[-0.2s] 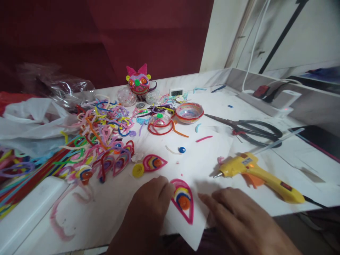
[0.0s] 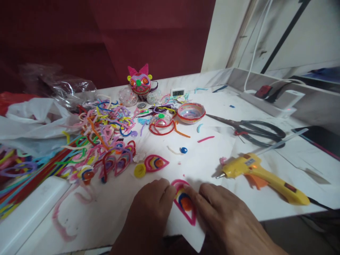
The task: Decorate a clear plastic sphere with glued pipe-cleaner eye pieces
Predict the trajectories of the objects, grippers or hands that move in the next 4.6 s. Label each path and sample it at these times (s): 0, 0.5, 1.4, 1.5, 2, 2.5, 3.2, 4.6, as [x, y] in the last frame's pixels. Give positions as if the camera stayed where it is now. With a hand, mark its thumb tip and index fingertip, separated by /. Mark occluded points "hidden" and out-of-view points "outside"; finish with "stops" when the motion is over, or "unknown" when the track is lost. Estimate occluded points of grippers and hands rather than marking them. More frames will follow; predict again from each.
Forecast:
left hand: [171, 195]/[174, 195] [174, 199]/[176, 194] [172, 212]/[176, 199] [170, 212]/[174, 200] [170, 210]/[177, 192] [172, 206]/[179, 187] [171, 204]/[179, 189] [157, 169]/[162, 154]
right hand: [198, 216]/[184, 188] [193, 206]/[182, 187] [191, 214]/[181, 190] [191, 213]/[181, 190] [192, 217]/[183, 189] [188, 209]/[182, 188] [193, 210]/[184, 189] [184, 213]/[182, 185]

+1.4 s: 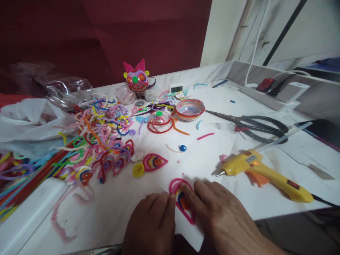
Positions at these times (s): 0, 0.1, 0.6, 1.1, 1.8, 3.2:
left hand: [171, 212]/[175, 198] [169, 212]/[173, 199] [170, 210]/[176, 191] [172, 205]/[179, 186] [170, 204]/[179, 188] [156, 168]/[161, 153]
right hand: [191, 213]/[180, 189] [191, 211]/[180, 189] [192, 216]/[182, 188] [188, 208]/[181, 187] [193, 209]/[183, 188] [183, 212]/[181, 185]

